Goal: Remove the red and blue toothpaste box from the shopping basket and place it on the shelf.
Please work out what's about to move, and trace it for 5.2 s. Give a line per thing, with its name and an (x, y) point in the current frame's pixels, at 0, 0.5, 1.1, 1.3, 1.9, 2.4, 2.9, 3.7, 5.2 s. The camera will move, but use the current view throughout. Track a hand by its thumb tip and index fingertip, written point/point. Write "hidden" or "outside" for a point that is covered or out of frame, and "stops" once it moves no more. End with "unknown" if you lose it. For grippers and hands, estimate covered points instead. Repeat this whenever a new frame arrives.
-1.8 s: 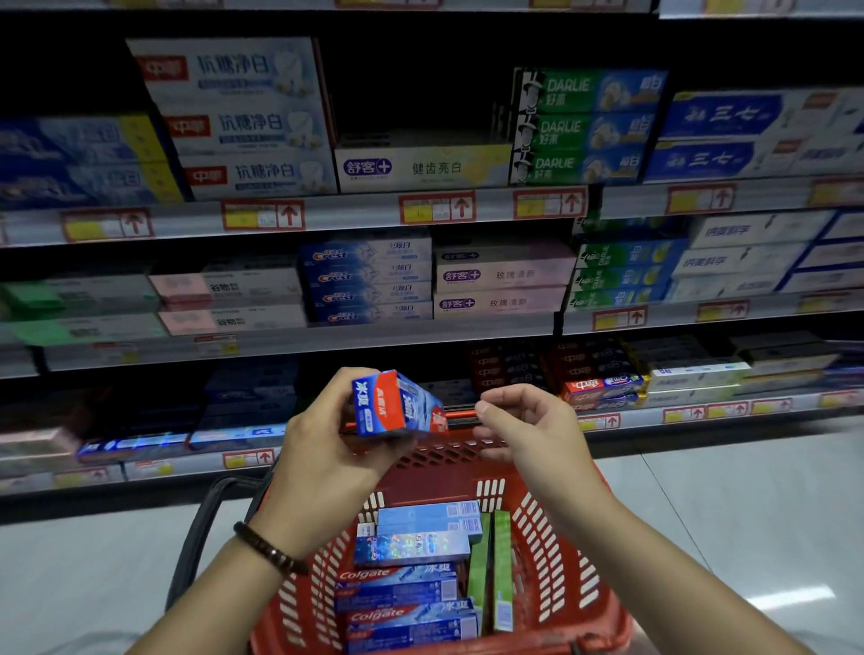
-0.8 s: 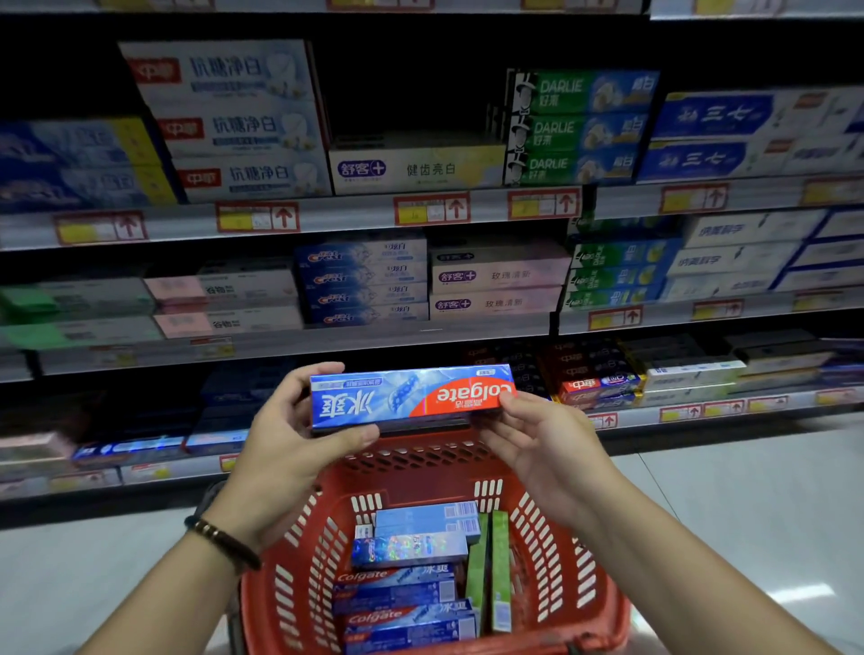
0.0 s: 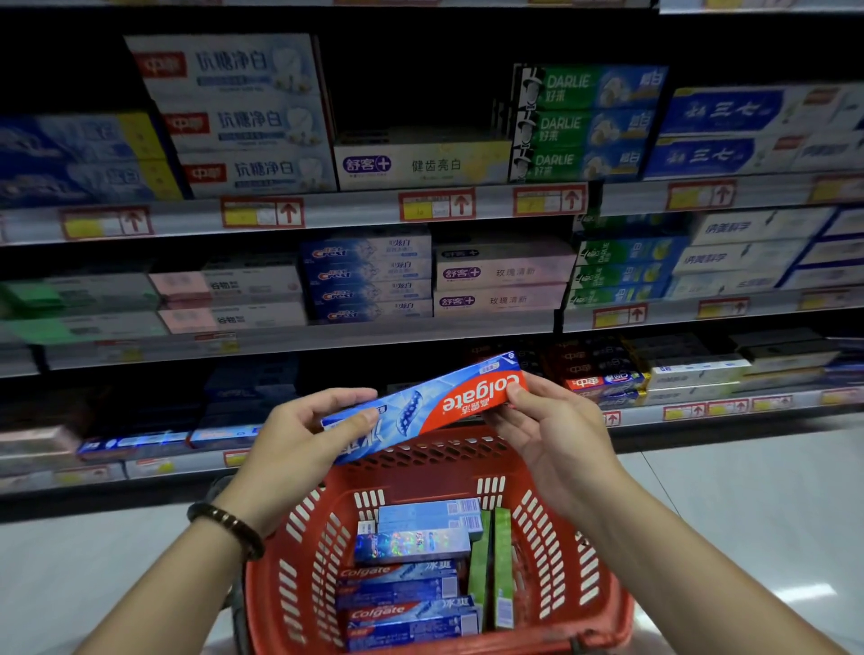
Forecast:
red and blue Colgate toothpaste box: (421, 406) (433, 431) (439, 431) (431, 410) (403, 391) (381, 413) (372, 388) (376, 390) (124, 407)
left hand: (373, 415)/(379, 397) (408, 443)/(406, 427) (422, 446)/(424, 422) (417, 431)/(423, 406) (399, 416)/(402, 400) (339, 373)/(321, 341) (315, 367)/(299, 346) (286, 374)/(286, 376) (42, 425)/(28, 401)
right hand: (507, 394)/(504, 379) (501, 384)/(503, 368) (486, 380)/(492, 360) (449, 420)/(455, 389) (425, 468)/(429, 427) (438, 459)/(422, 433) (442, 419)/(461, 402) (470, 397)/(466, 394) (197, 405)/(196, 395)

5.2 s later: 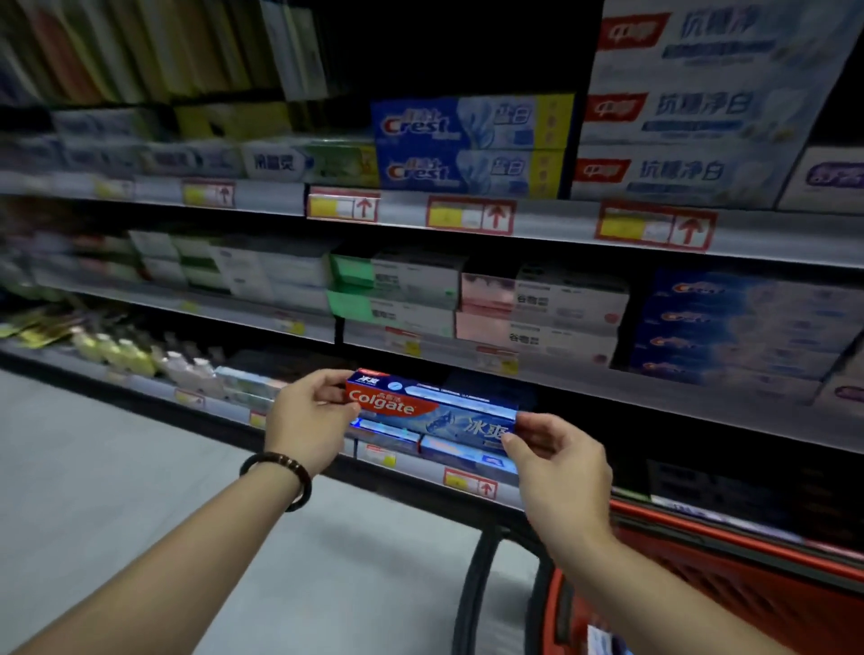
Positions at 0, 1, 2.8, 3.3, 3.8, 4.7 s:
red and blue Colgate toothpaste box: (432, 411) (392, 378) (391, 393) (395, 397) (393, 396) (377, 390)
left hand: (358, 404)/(353, 376) (327, 387)/(331, 366) unknown
right hand: (504, 434)/(510, 423) (446, 404)/(440, 394) (428, 417)/(418, 399) (431, 419)/(424, 398) (432, 418)/(427, 417) (467, 409)/(466, 394)

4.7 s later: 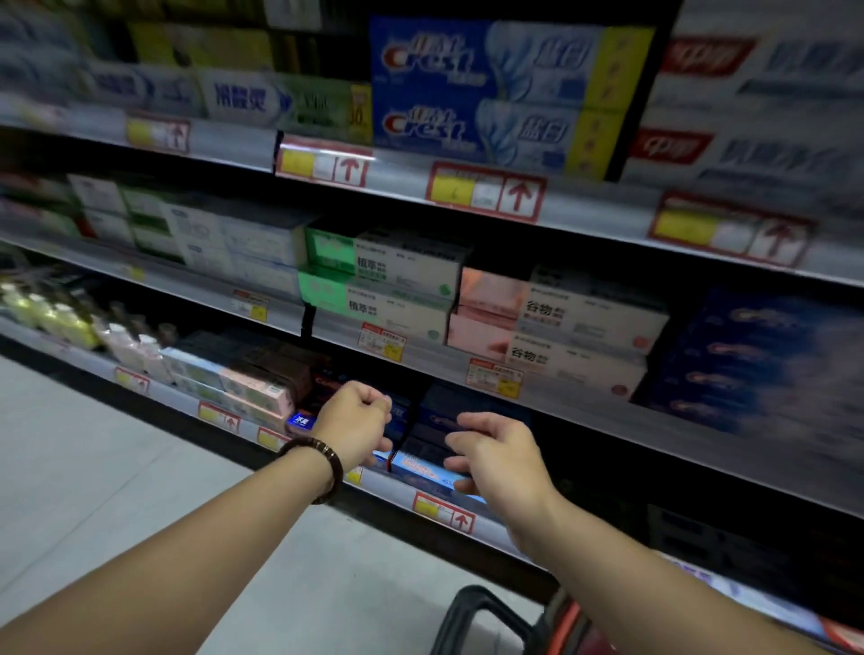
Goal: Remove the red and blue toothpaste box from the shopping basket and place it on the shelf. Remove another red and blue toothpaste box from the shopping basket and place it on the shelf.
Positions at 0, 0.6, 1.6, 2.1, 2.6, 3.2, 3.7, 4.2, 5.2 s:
left hand: (380, 396)/(386, 401) (560, 469)/(567, 484) outside outside outside outside outside outside outside
right hand: (457, 440)/(458, 420) (647, 525)/(635, 481) outside outside outside outside outside outside outside

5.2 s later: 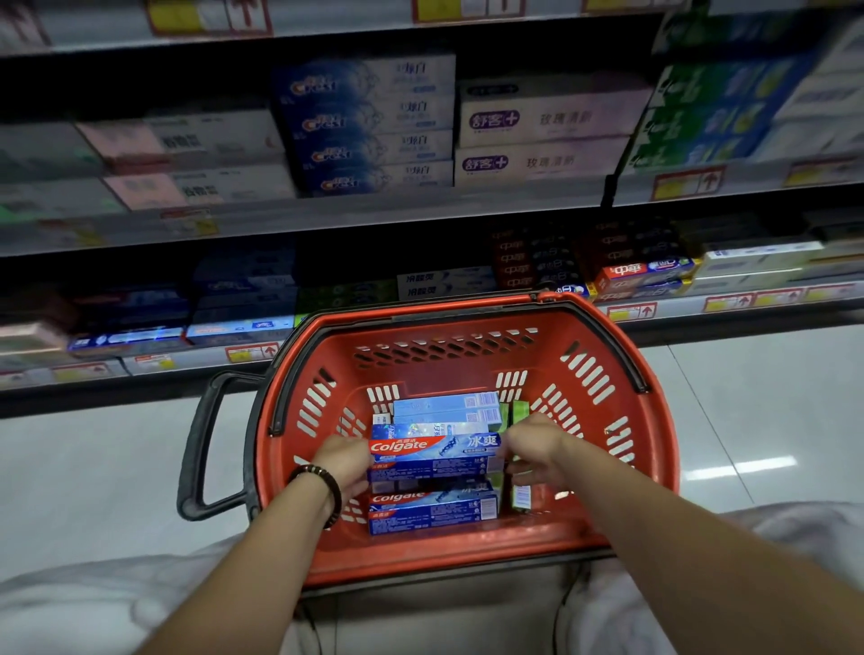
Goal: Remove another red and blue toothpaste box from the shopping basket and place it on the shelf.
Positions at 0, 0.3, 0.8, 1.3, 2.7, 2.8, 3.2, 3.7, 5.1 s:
red and blue Colgate toothpaste box: (435, 454) (439, 445) (451, 419) (450, 373) (383, 322) (376, 319) (341, 308) (228, 300) (71, 316)
left hand: (370, 456)/(381, 452) (373, 453)/(377, 440) (370, 433)/(370, 412) (354, 387)/(352, 362) (273, 342)/(268, 319) (263, 337)/(253, 317) (224, 323)/(216, 296) (94, 321)/(94, 290) (13, 344)/outside
right hand: (503, 459)/(502, 446) (505, 448)/(511, 434) (524, 408)/(538, 394) (549, 357)/(547, 346) (495, 329)/(494, 301) (490, 321)/(488, 293) (465, 311)/(460, 283) (378, 301)/(368, 272) (144, 321)/(149, 296)

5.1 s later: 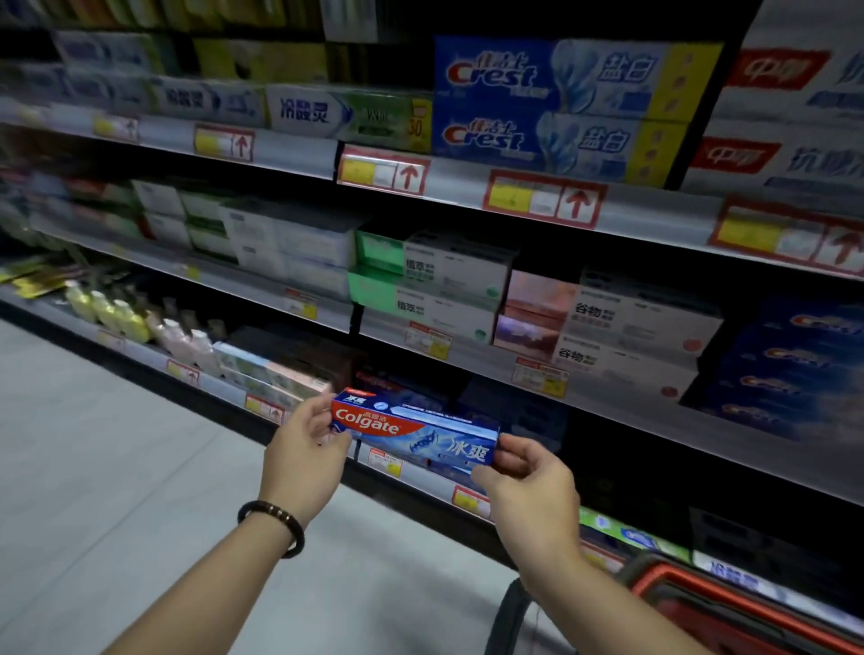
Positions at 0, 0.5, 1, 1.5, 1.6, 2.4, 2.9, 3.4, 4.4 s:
red and blue Colgate toothpaste box: (414, 432) (403, 432) (396, 422) (396, 417) (396, 417) (395, 407) (395, 406) (395, 406) (385, 406)
left hand: (351, 431)/(335, 395) (356, 425)/(344, 401) (365, 414)/(350, 388) (381, 424)/(357, 400) (385, 424)/(360, 400) (391, 408)/(361, 390) (395, 405)/(361, 388) (387, 412)/(359, 392) (474, 442)/(452, 422)
right hand: (471, 468)/(485, 442) (442, 467)/(455, 448) (427, 451)/(443, 433) (430, 447)/(439, 439) (430, 445)/(440, 440) (420, 434)/(437, 430) (420, 438)/(441, 433) (436, 435)/(444, 423) (590, 490)/(595, 469)

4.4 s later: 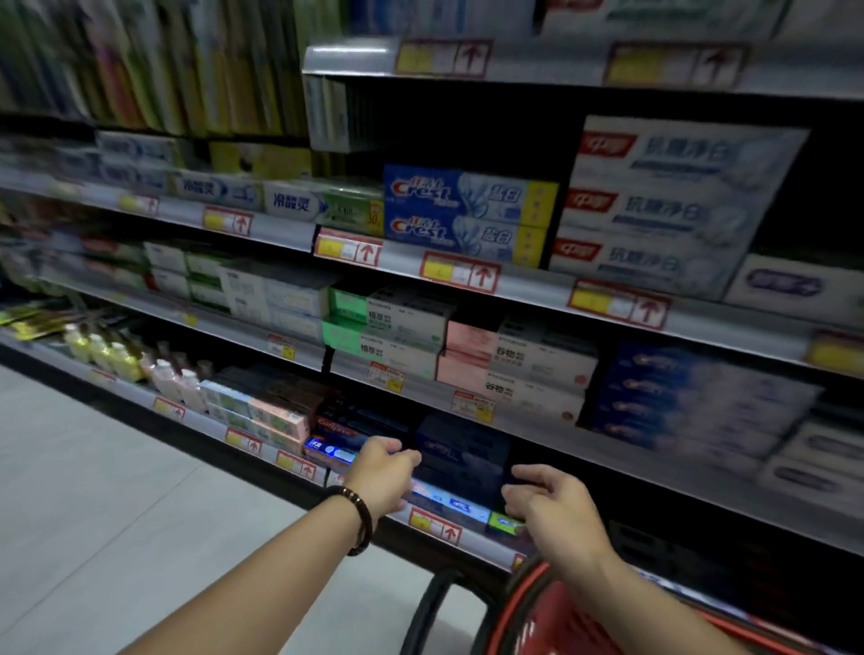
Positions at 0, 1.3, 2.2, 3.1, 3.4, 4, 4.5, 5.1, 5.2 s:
left hand: (415, 456)/(401, 442) (658, 638)/(650, 618) outside outside outside outside outside outside outside
right hand: (500, 491)/(507, 476) outside outside outside outside outside outside outside outside

